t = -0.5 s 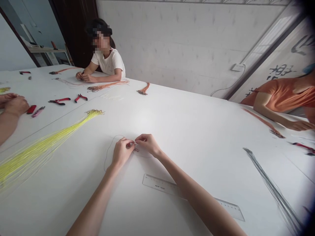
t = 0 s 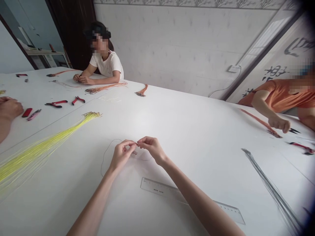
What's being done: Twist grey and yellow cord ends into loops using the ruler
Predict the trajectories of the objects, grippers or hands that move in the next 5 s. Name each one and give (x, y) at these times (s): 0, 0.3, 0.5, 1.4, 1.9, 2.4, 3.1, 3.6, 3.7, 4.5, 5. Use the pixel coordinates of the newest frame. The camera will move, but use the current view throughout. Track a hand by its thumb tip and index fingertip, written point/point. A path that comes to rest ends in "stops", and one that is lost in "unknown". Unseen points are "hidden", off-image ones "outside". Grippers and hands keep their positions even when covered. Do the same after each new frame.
thin grey cord: (106, 148) (106, 149) (106, 149) (105, 148) (107, 157) (112, 151) (112, 151) (114, 151) stops
left hand: (136, 144)/(139, 146) (137, 146)/(138, 148) (138, 148)/(139, 150) (132, 150)/(133, 153) (133, 154)/(138, 143) (141, 175)/(144, 178) (139, 180)/(143, 185) (140, 182)/(144, 189) (140, 183)/(144, 190) stops
right hand: (138, 144)/(138, 145) (140, 146)/(139, 147) (141, 146)/(142, 152) (154, 154)/(154, 158) (155, 166)/(156, 171) (151, 176)/(151, 181) (152, 177)/(151, 183) stops

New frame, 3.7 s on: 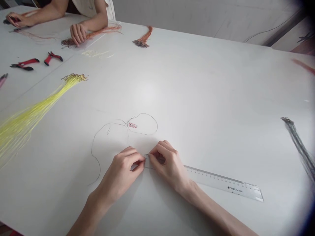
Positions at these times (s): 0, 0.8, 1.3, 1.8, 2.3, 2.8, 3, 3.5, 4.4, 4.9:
thin grey cord: (104, 125) (106, 125) (106, 125) (105, 125) (100, 132) hidden hidden hidden hidden hidden
left hand: (139, 160)/(144, 168) (140, 161)/(141, 171) (139, 161)/(141, 170) (139, 161)/(141, 170) (146, 156)/(149, 160) unknown
right hand: (154, 154)/(154, 162) (155, 154)/(155, 161) (155, 155)/(155, 162) (154, 155)/(154, 161) (159, 151)/(163, 159) unknown

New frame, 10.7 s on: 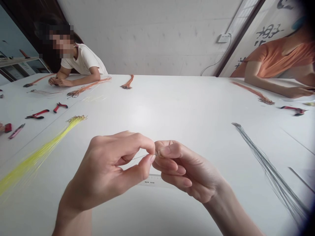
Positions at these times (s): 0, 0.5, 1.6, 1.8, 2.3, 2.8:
thin grey cord: (139, 157) (139, 157) (135, 146) (120, 155) (143, 106) outside
left hand: (145, 151)/(149, 159) (144, 150)/(148, 159) (139, 143)/(142, 148) (123, 135)/(125, 137) unknown
right hand: (159, 151)/(174, 162) (158, 151)/(173, 162) (157, 137)/(166, 150) (157, 138)/(165, 149) (291, 96)/(304, 101) outside

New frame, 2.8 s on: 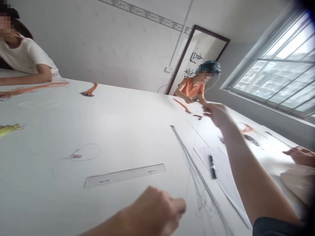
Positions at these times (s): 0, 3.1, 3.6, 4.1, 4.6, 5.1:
thin grey cord: (100, 151) (71, 159) (73, 160) (84, 161) (91, 153) (90, 155)
right hand: (204, 104)/(205, 108) (78, 147)/(82, 147) (79, 148)/(83, 147) (81, 145)/(84, 146) (96, 134)/(96, 139) (93, 147)/(93, 151)

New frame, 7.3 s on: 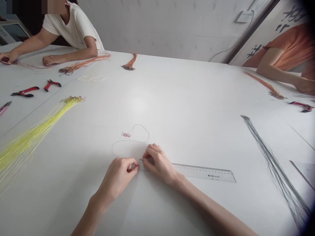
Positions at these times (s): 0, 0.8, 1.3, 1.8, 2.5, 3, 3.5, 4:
thin grey cord: (137, 141) (137, 141) (137, 141) (137, 141) (136, 142) (143, 129) (174, 134) (170, 142)
left hand: (135, 167)/(133, 174) (135, 167)/(131, 175) (135, 167)/(132, 176) (135, 167)/(134, 176) (132, 159)/(137, 155) (154, 148)/(154, 139) (171, 140)/(164, 135) (179, 141)/(179, 131)
right hand: (147, 159)/(148, 162) (148, 159)/(148, 162) (148, 159)/(148, 162) (148, 158)/(148, 161) (147, 158)/(147, 161) (161, 146)/(160, 152) (193, 135)/(194, 146) (192, 138)/(199, 148)

